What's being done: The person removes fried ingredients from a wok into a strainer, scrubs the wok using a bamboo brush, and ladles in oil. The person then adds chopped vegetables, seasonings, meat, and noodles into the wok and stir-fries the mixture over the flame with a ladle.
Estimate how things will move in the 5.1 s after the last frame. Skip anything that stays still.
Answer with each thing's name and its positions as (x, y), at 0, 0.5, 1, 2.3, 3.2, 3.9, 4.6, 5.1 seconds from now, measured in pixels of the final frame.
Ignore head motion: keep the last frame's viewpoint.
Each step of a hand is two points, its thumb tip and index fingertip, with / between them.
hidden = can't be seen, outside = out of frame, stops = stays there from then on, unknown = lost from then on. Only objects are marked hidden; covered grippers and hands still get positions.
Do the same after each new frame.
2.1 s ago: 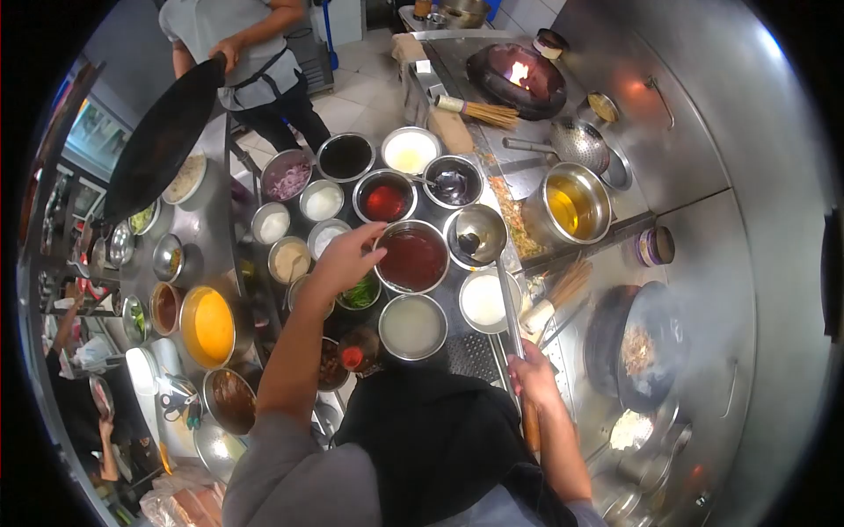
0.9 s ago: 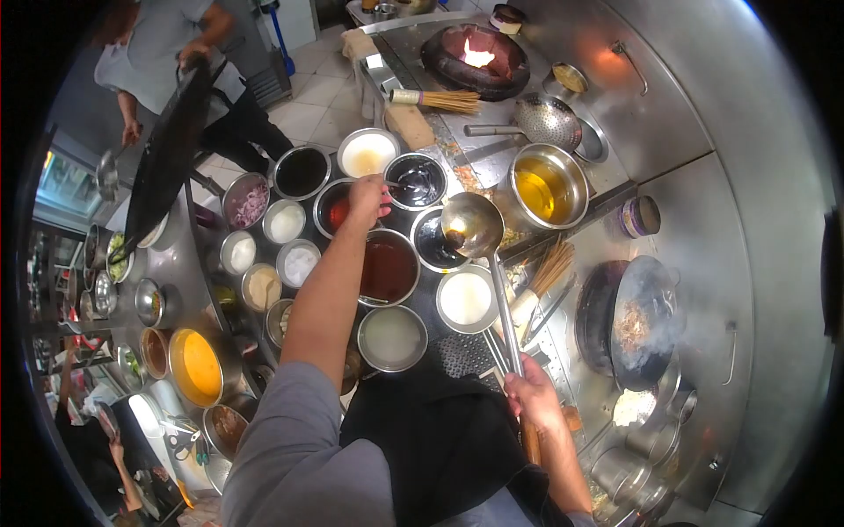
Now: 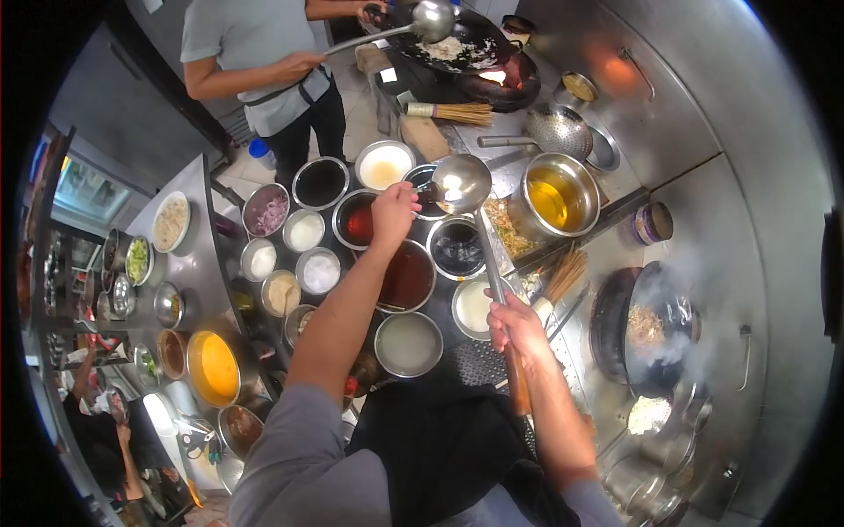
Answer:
long steel ladle with wooden grip: (477, 217) (650, 290) (670, 353) (294, 226) (284, 222) (680, 339) (671, 336) (668, 368)
left hand: (405, 185)/(412, 184) (440, 248)/(447, 228) (584, 401)/(597, 391) (305, 314)/(307, 306) (297, 314)/(298, 296) (601, 402)/(614, 376) (616, 355)/(632, 339) (618, 354)/(637, 349)
right hand: (495, 303)/(487, 291) (624, 407)/(615, 382) (632, 401)/(644, 392) (522, 424)/(523, 414) (519, 427)/(525, 412) (633, 389)/(638, 385) (632, 386)/(629, 390) (638, 393)/(633, 397)

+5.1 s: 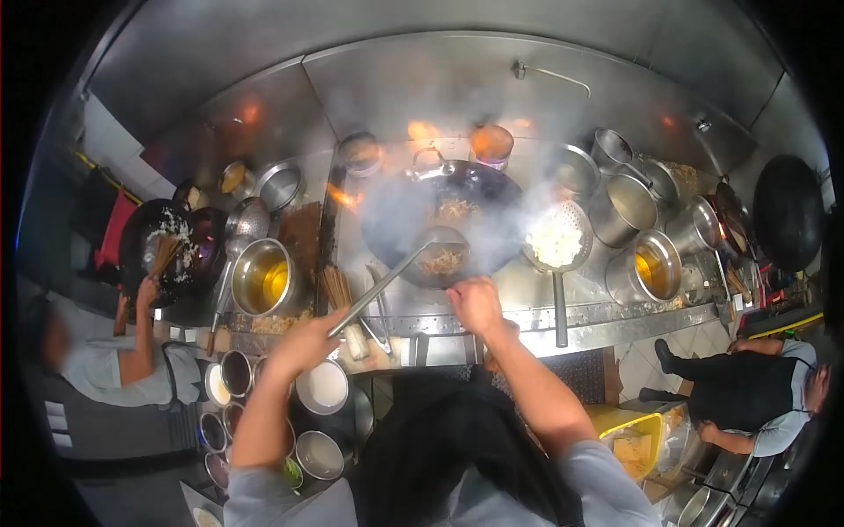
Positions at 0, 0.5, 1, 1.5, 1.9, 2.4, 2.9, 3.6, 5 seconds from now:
long steel ladle with wooden grip: (419, 253) (438, 257) (409, 222) (399, 254) (428, 253) (417, 248) (392, 226) (437, 244) (416, 222)
black wok with loop handles: (444, 221) (450, 224) (447, 219) (443, 214) (445, 210) (453, 242) (443, 213) stops
left hand: (338, 336)/(353, 304) (356, 346)/(365, 311) (356, 313)/(354, 282) (361, 323)/(361, 292) (394, 329)/(387, 301) (374, 339)/(372, 306) (392, 291)/(385, 273) (412, 311)/(416, 303) (360, 326)/(355, 296)
right hand: (451, 290)/(457, 295) (449, 297)/(455, 302) (450, 285)/(453, 287) (450, 286)/(453, 284) (449, 283)/(452, 285) (456, 340)/(459, 342) (447, 284)/(449, 286) stops

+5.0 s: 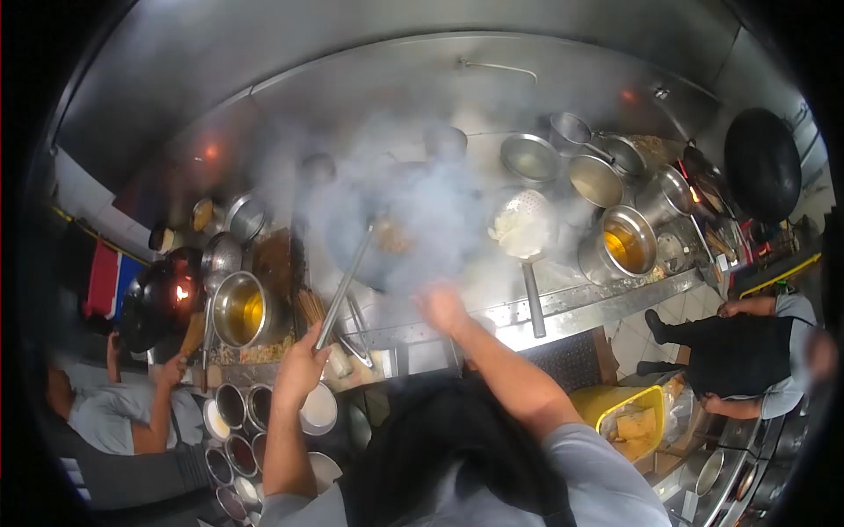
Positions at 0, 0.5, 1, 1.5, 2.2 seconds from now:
long steel ladle with wooden grip: (368, 237) (366, 238) (392, 248) stops
perforated steel strainer with handle: (524, 228) (520, 227) (491, 184) (405, 202) (489, 167)
pile of white food pieces: (521, 229) (518, 227) (484, 185) (381, 218) (378, 220)
left hand: (329, 346)/(321, 317) (363, 343)/(358, 317) (379, 328)/(381, 313) (378, 306)/(380, 310) (368, 319)/(382, 309)
right hand: (417, 296)/(420, 293) (525, 293)/(522, 293) (514, 298)/(511, 282) (469, 282)/(470, 254) (514, 279)/(523, 250)

